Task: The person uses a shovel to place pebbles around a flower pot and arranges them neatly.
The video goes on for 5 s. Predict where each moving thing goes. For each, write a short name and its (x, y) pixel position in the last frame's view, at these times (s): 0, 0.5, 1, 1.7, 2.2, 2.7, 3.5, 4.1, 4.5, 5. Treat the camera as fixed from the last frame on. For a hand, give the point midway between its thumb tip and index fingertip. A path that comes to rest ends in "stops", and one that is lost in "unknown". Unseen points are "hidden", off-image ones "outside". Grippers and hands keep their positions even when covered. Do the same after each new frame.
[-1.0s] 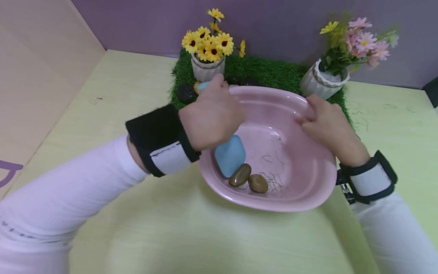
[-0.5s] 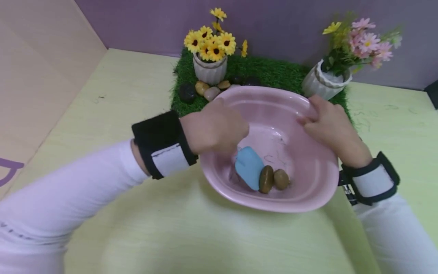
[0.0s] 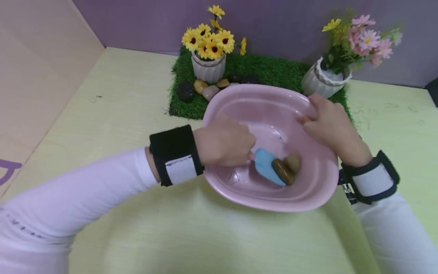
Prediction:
light blue plastic shovel: (267, 165) (269, 152) (254, 140) (263, 122) (267, 148) (252, 155) (243, 155) (256, 137) (242, 152) (246, 156)
oblong dark brown pebble: (283, 171) (286, 158) (282, 158) (281, 159) (274, 184) (247, 183) (251, 180) (256, 175) (257, 177) (263, 179)
round tan pebble: (292, 164) (272, 131) (272, 132) (277, 138) (281, 168) (270, 180) (270, 177) (274, 177) (275, 177) (282, 177)
left hand: (250, 155) (250, 146) (235, 133) (249, 105) (261, 128) (246, 139) (234, 135) (241, 121) (224, 137) (227, 150)

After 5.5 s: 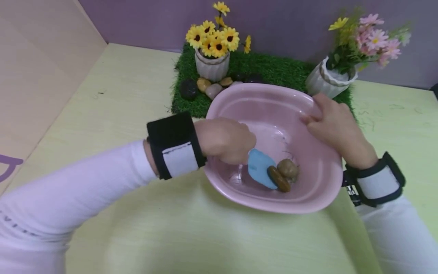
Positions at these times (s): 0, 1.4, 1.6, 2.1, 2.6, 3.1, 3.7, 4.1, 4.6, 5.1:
light blue plastic shovel: (261, 167) (271, 160) (272, 160) (276, 161) (285, 157) (286, 152) (293, 142) (284, 124) (288, 86) (282, 73)
oblong dark brown pebble: (279, 179) (280, 180) (281, 180) (283, 181) (295, 177) (297, 171) (306, 162) (295, 139) (303, 99) (300, 80)
round tan pebble: (287, 170) (290, 167) (291, 167) (296, 169) (306, 163) (307, 156) (306, 140) (289, 117) (292, 79) (283, 65)
left hand: (243, 160) (258, 148) (259, 148) (261, 150) (268, 147) (267, 144) (269, 135) (260, 115) (260, 84) (257, 76)
right hand: (306, 113) (305, 112) (305, 111) (307, 112) (306, 112) (306, 113) (307, 113) (307, 110) (311, 121) (308, 113)

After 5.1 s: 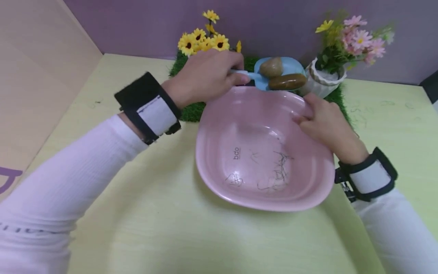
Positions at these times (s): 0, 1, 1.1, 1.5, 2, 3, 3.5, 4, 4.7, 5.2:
light blue plastic shovel: (270, 75) (263, 61) (262, 61) (260, 71) (250, 71) (240, 80) (240, 77) (243, 75) (248, 73) (251, 72)
oblong dark brown pebble: (287, 81) (280, 64) (279, 64) (276, 74) (265, 73) (255, 85) (254, 84) (269, 84) stops
round tan pebble: (271, 68) (263, 53) (262, 53) (261, 64) (251, 64) (242, 77) (243, 74) (254, 81) (255, 81) (259, 81)
left hand: (246, 79) (234, 73) (235, 73) (233, 81) (227, 79) (221, 88) (224, 86) (226, 82) (228, 77) (229, 74)

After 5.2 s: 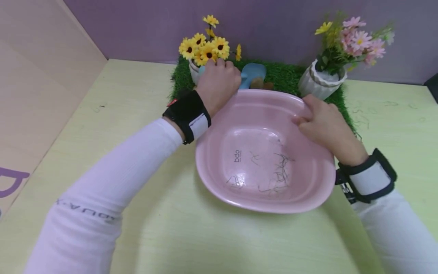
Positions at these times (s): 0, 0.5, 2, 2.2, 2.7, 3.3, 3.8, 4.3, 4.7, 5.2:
light blue plastic shovel: (251, 75) (249, 71) (245, 70) (248, 69) (256, 60) (230, 15) (159, 3) (94, 11) (85, 26) (103, 53)
left hand: (229, 76) (227, 71) (225, 78) (226, 75) (228, 70) (200, 43) (147, 23) (93, 32) (80, 49) (95, 72)

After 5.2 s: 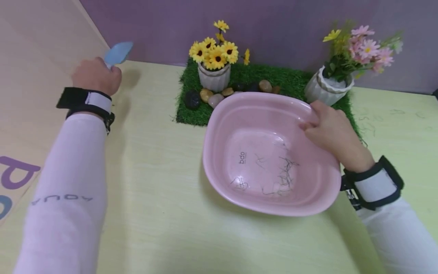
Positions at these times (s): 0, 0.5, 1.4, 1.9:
light blue plastic shovel: (117, 54) (133, 78) (144, 84) (143, 83)
left hand: (109, 72) (122, 86) (136, 91) (138, 101)

